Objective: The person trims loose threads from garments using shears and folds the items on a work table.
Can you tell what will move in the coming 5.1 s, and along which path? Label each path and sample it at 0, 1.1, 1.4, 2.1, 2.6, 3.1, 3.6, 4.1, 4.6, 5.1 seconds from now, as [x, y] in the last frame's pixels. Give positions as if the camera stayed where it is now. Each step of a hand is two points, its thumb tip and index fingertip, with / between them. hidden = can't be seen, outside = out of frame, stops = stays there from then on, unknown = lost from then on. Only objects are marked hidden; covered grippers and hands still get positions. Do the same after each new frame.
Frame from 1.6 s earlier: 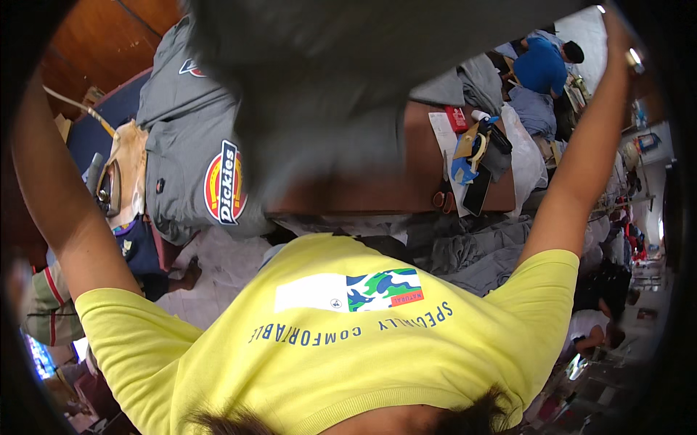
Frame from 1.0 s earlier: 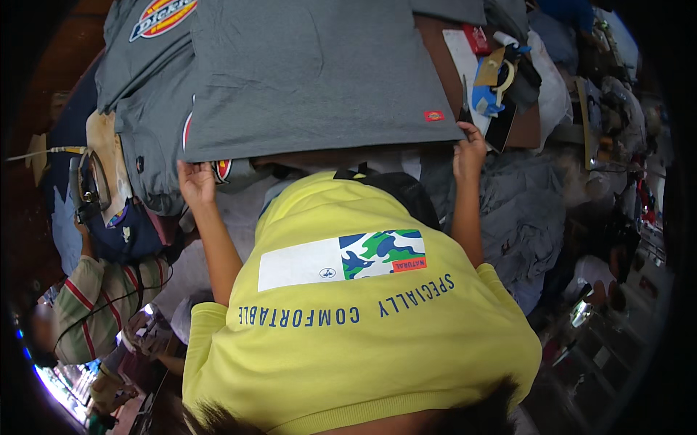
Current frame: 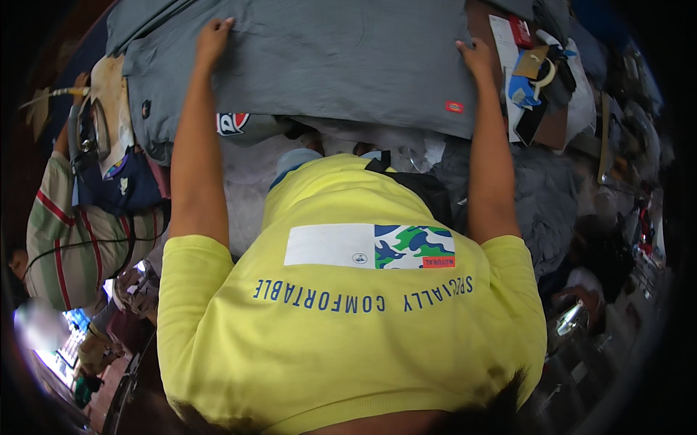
gray Dickies sleeveless shirt: [343, 60] [351, 59] [344, 52] [347, 62] [350, 73] [365, 142] [376, 79] [362, 68] [362, 63] [370, 68]
left hand: [228, 19]/[221, 26] [217, 113]/[213, 116] [230, 96]/[220, 93] [221, 117]/[206, 113] [286, 19]/[282, 20] [185, 174]/[198, 140] [194, 21]/[215, 9] outside outside outside
right hand: [454, 39]/[468, 37] [459, 111]/[467, 107] [449, 89]/[454, 78] [466, 111]/[474, 104] [437, 14]/[427, 20] [543, 160]/[521, 129] [559, 55]/[545, 39] outside/[448, 1] outside [481, 124]/[478, 119]

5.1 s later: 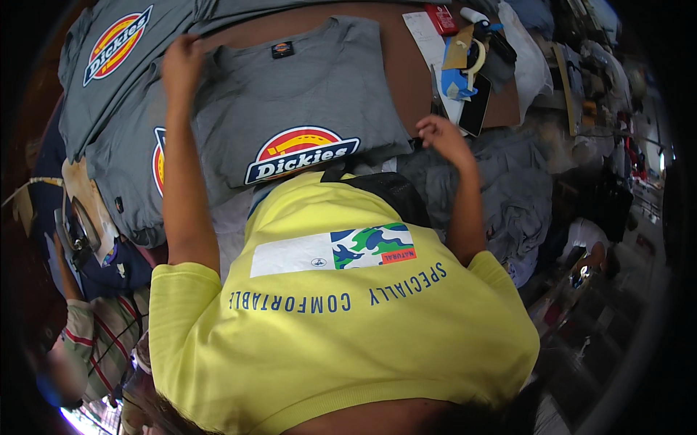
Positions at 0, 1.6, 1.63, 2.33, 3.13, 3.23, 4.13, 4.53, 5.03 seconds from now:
gray Dickies sleeveless shirt: [298, 114] [299, 108] [298, 109] [297, 107] [297, 107] [297, 107] [313, 167] [332, 184] [309, 113]
left hand: [198, 40]/[194, 36] [238, 104]/[222, 82] [236, 100]/[219, 79] [220, 49]/[206, 44] [209, 54]/[203, 49] [210, 52]/[201, 48] [199, 216]/[164, 193] [180, 199]/[168, 183] [220, 53]/[210, 53]
right hand: [422, 134]/[419, 129] [341, 58]/[349, 32] [340, 55]/[349, 28] [343, 21]/[346, 9] [341, 12]/[348, 5] [343, 11]/[347, 4] [473, 101]/[470, 81] [491, 111]/[493, 97] [355, 20]/[360, 14]

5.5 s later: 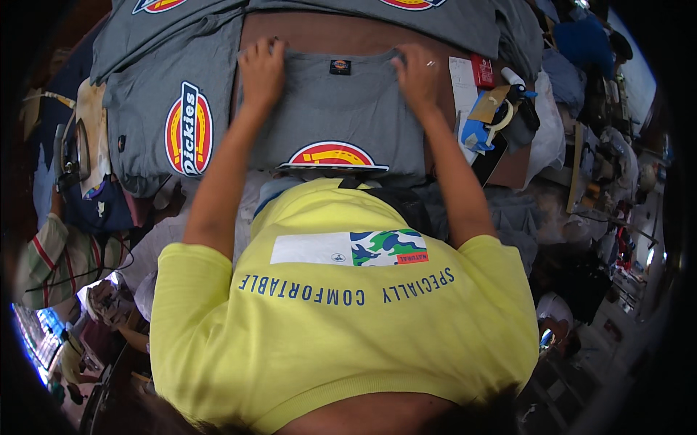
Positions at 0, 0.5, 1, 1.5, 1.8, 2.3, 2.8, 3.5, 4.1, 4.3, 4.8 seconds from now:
left hand: [287, 58]/[283, 48] [289, 96]/[273, 66] [266, 73]/[254, 54] [238, 180]/[230, 171] [240, 178]/[235, 169] [223, 187]/[219, 181] [214, 183]/[207, 173] [275, 147]/[269, 124] [270, 47]/[263, 31] [273, 42]/[264, 33] [267, 34]/[259, 27]
right hand: [391, 66]/[399, 53] [392, 93]/[401, 70] [409, 76]/[416, 58] [422, 185]/[432, 175] [418, 177]/[429, 169] [429, 186]/[436, 174] [426, 183]/[435, 174] [404, 147]/[411, 136] [396, 73]/[408, 59] [401, 60]/[409, 52] [401, 43]/[407, 40]

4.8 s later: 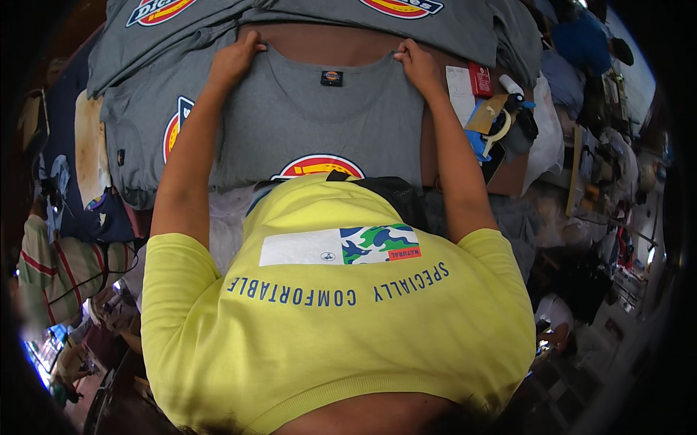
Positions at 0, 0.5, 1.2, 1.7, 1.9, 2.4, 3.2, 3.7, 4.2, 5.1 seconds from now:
gray Dickies sleeveless shirt: [322, 133] [322, 131] [315, 110] [341, 121] [338, 119] [338, 116] [314, 108] [328, 117] [329, 120] [312, 120]
left hand: [262, 46]/[254, 39] [266, 43]/[259, 37] [248, 7]/[241, 3] [388, 29]/[389, 13] [395, 38]/[399, 23] [381, 15]/[386, 11] [385, 125]/[391, 93] [360, 77]/[357, 41] [348, 50]/[327, 39] [224, 173]/[211, 170]
right hand: [398, 53]/[403, 50] [394, 54]/[400, 48] [407, 16]/[413, 1] [420, 174]/[430, 169] [419, 178]/[429, 175] [421, 182]/[432, 175] [404, 194]/[406, 183] [404, 195]/[407, 185] [396, 187]/[411, 180] [360, 74]/[358, 60]

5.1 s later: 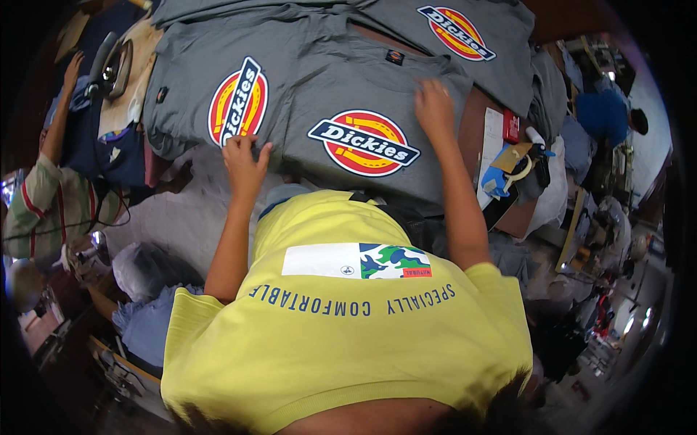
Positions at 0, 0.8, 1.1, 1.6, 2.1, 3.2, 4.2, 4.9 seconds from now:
gray Dickies sleeveless shirt: [368, 120] [373, 123] [377, 125] [377, 127] [364, 120] [365, 119] [374, 135] [369, 131]
left hand: [267, 144]/[255, 137] [313, 185]/[323, 173] [322, 194]/[333, 178] [321, 196]/[333, 179] [287, 174]/[290, 162] [252, 154]/[251, 142] [326, 147]/[323, 118] [336, 37]/[334, 20]
right hand: [418, 93]/[419, 80] [405, 55]/[407, 49] [412, 59]/[413, 55] [414, 58]/[414, 54] [381, 24]/[381, 14] [408, 134]/[420, 114] [423, 176]/[438, 158] [437, 86]/[450, 72]

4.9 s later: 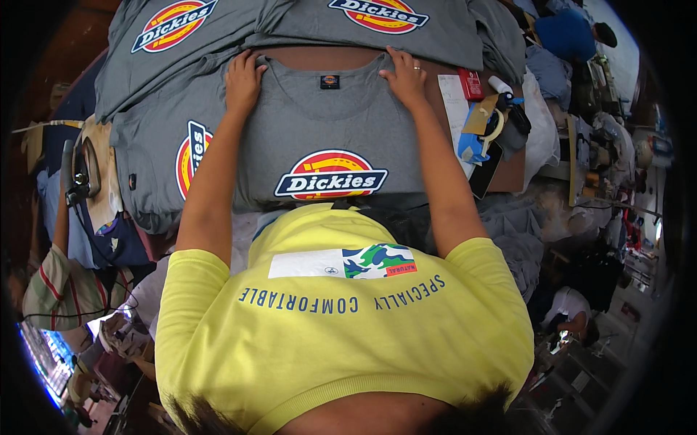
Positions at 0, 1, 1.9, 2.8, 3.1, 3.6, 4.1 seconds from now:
gray Dickies sleeveless shirt: [330, 144] [333, 133] [355, 261] [363, 344] [342, 165] [338, 148] [332, 142]
left hand: [265, 66]/[255, 50] [241, 15]/[241, 17] [155, 168]/[142, 150] [133, 358]/[122, 297] [250, 50]/[247, 50] [272, 57]/[268, 50] [398, 181]/[406, 149]
right hand: [381, 73]/[390, 54] [421, 19]/[427, 19] [513, 203]/[526, 182] [542, 312]/[565, 292] [444, 76]/[448, 71] [397, 67]/[405, 62] [398, 56]/[403, 55]

